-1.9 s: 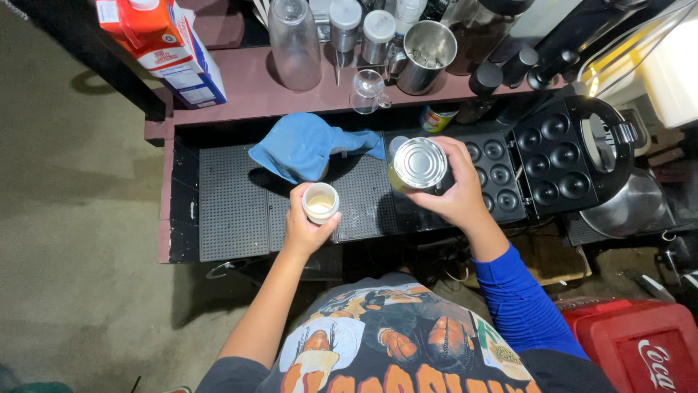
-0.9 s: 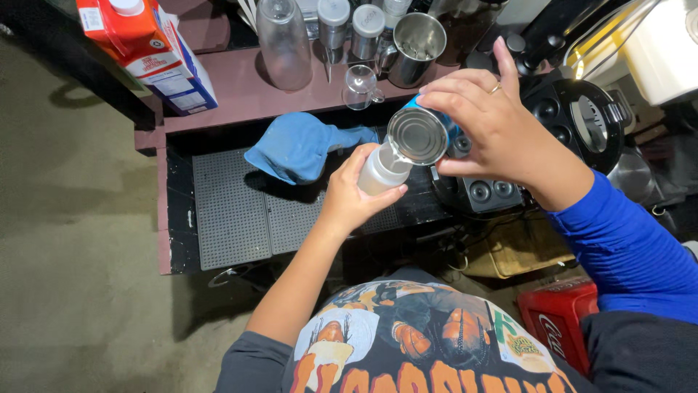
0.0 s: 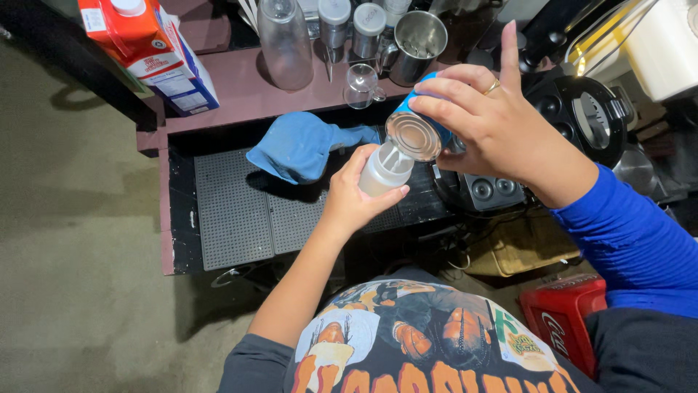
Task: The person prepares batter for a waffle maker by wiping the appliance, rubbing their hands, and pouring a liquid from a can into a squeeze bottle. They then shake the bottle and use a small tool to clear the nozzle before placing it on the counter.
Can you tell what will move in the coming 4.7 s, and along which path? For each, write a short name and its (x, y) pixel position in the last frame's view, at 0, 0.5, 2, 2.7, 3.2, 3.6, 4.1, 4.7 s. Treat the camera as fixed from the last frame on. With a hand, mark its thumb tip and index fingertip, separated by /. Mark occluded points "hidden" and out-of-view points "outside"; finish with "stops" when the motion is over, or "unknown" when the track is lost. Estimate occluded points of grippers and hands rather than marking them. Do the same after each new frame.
blue and yellow tin can: (423, 120) (424, 120) (419, 117) (421, 119) (429, 114) (431, 114) (442, 110) (461, 101)
translucent plastic squeeze bottle: (384, 172) (384, 171) (385, 170) (386, 170) (390, 167) (392, 167) (396, 166) (401, 161)
left hand: (405, 189)/(384, 150) (406, 189)/(383, 150) (408, 188)/(387, 148) (410, 188)/(388, 148) (413, 186)/(393, 145) (414, 185)/(394, 145) (418, 184)/(400, 143) (423, 180)/(403, 140)
right hand: (443, 156)/(414, 104) (445, 157)/(413, 108) (442, 153)/(400, 121) (428, 145)/(401, 122) (440, 146)/(404, 120) (440, 143)/(407, 120) (448, 126)/(405, 120) (450, 128)/(408, 120)

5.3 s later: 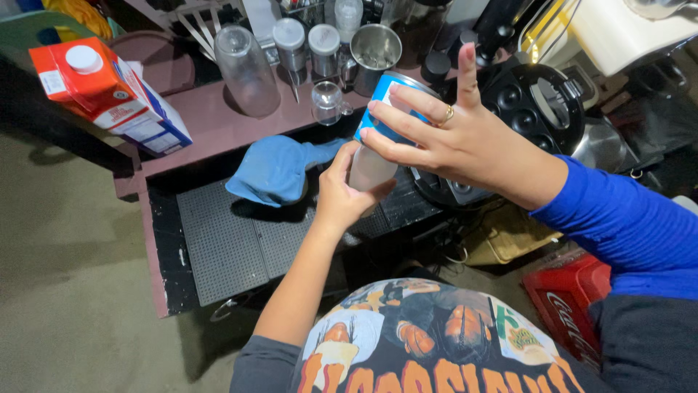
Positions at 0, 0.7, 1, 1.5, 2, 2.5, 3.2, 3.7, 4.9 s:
blue and yellow tin can: (395, 114) (406, 119) (399, 128) (381, 136) (325, 207) outside outside hidden hidden
translucent plastic squeeze bottle: (371, 169) (376, 171) (374, 175) (363, 178) (313, 222) outside outside outside (303, 186)
left hand: (395, 186)/(371, 149) (400, 188)/(377, 151) (399, 190)/(377, 153) (390, 193)/(361, 159) (339, 228)/(302, 200) outside outside outside (320, 196)/(295, 165)
right hand: (411, 127)/(366, 133) (415, 131)/(377, 135) (404, 138)/(376, 146) (397, 145)/(369, 145) (356, 198)/(340, 131) (279, 332)/(236, 302) outside (293, 308)/(280, 298) (315, 190)/(287, 175)

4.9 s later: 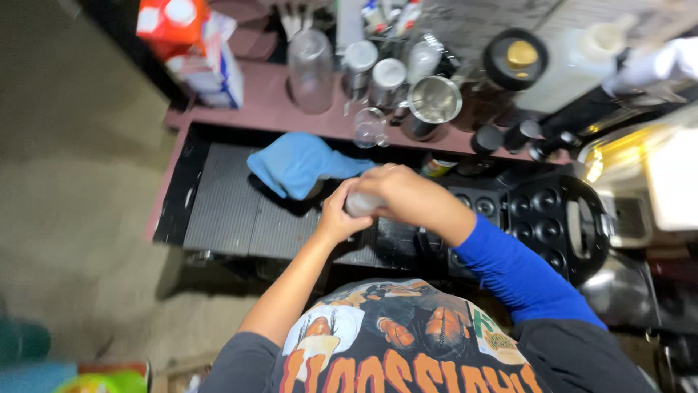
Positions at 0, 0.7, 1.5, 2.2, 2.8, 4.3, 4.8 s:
translucent plastic squeeze bottle: (361, 202) (364, 203) (357, 202) (362, 205) (368, 199) (364, 222) (368, 214)
white nozzle cap of the squeeze bottle: hidden (358, 182) (355, 188) (362, 187) (374, 188) (366, 208) (370, 201)
left hand: (372, 218)/(362, 181) (377, 221)/(375, 194) (378, 224)/(371, 187) (380, 224)/(372, 189) (383, 213)/(376, 189) (380, 236)/(369, 207) (382, 231)/(371, 200)
right hand: (373, 214)/(354, 191) (358, 188)/(359, 171) (345, 211)/(371, 194) (357, 215)/(366, 188) (362, 210)/(383, 196) (377, 230)/(371, 212) (363, 235)/(387, 193)

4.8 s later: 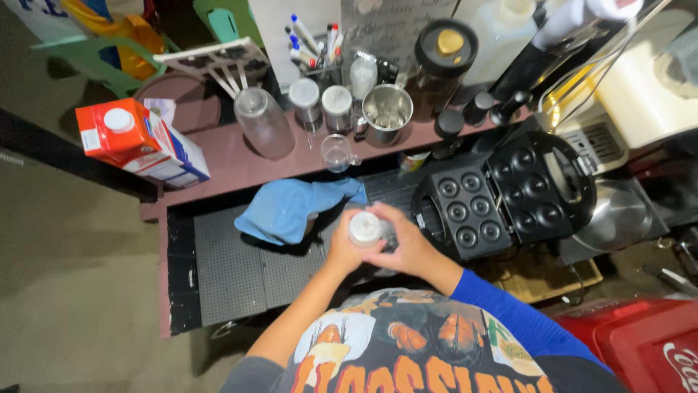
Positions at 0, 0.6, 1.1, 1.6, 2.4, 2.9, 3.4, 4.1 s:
translucent plastic squeeze bottle: (365, 233) (362, 237) (365, 242) (368, 240) (375, 227) (395, 221) (393, 238) (386, 248)
white nozzle cap of the squeeze bottle: (365, 227) (362, 232) (365, 238) (369, 234) hidden hidden (433, 184) (395, 234)
left hand: (384, 243)/(363, 217) (384, 247)/(365, 219) (386, 252)/(366, 223) (389, 250)/(368, 222) (380, 255)/(364, 225) (397, 283)/(369, 219) (311, 262)/(313, 211) (305, 259)/(306, 211)
right hand: (368, 257)/(377, 209) (373, 227)/(370, 225) (371, 227)/(368, 229) (370, 259)/(369, 227) (365, 240)/(387, 197) (410, 192)/(411, 173) (406, 232)/(444, 168) (391, 253)/(423, 197)

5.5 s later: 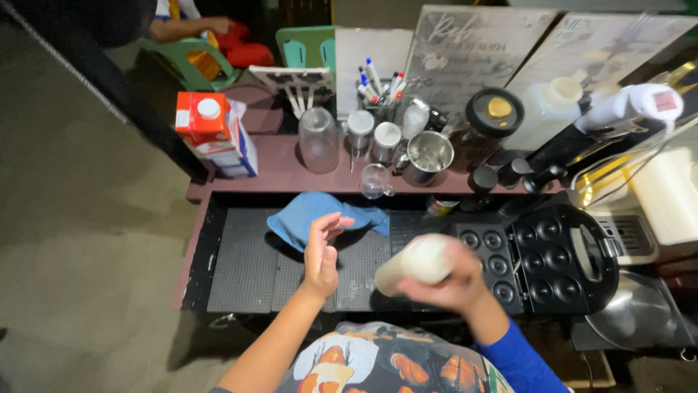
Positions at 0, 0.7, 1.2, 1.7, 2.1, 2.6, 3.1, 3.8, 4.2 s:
translucent plastic squeeze bottle: (412, 266) (409, 274) (432, 259) (440, 260) (441, 256) (456, 211) (402, 259) (391, 215) (399, 216)
white nozzle cap of the squeeze bottle: (433, 258) (445, 257) (493, 227) (501, 215) (498, 204) (517, 189) (446, 195) (451, 187) (454, 182)
left hand: (330, 249)/(336, 215) (319, 249)/(324, 218) (327, 238)/(331, 210) (332, 239)/(336, 211) (329, 238)/(331, 209) (320, 235)/(322, 206) (319, 236)/(321, 206) (384, 259)/(350, 208) (380, 259)/(356, 221)
right hand: (403, 287)/(444, 252) (405, 296)/(441, 242) (459, 258)/(526, 208) (469, 253)/(515, 198) (472, 244)/(510, 192) (502, 194)/(525, 177) (432, 239)/(458, 179) (423, 188)/(404, 187) (416, 205)/(479, 163)

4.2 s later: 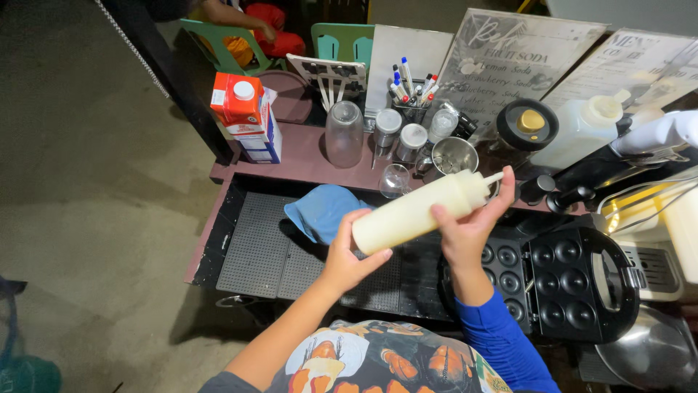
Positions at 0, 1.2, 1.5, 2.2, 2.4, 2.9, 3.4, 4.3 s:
translucent plastic squeeze bottle: (416, 214) (410, 243) (473, 212) (450, 256) (471, 221) (417, 243) (415, 253) (426, 218)
white nozzle cap of the squeeze bottle: (477, 187) (438, 234) (458, 219) (494, 190) (479, 204) (441, 241) (471, 218) hidden
left hand: (391, 255)/(372, 214) (337, 225)/(349, 227) (329, 229)/(340, 244) (324, 226)/(335, 246) (324, 229)/(336, 249) (325, 227)/(335, 245) (322, 226)/(333, 245) (326, 229)/(337, 246)
right hand: (435, 205)/(505, 171) (402, 263)/(447, 224) (517, 197)/(507, 180) (503, 217)/(498, 179) (513, 188)/(475, 176) (427, 248)/(445, 202) (417, 249)/(475, 195) (464, 188)/(446, 175)

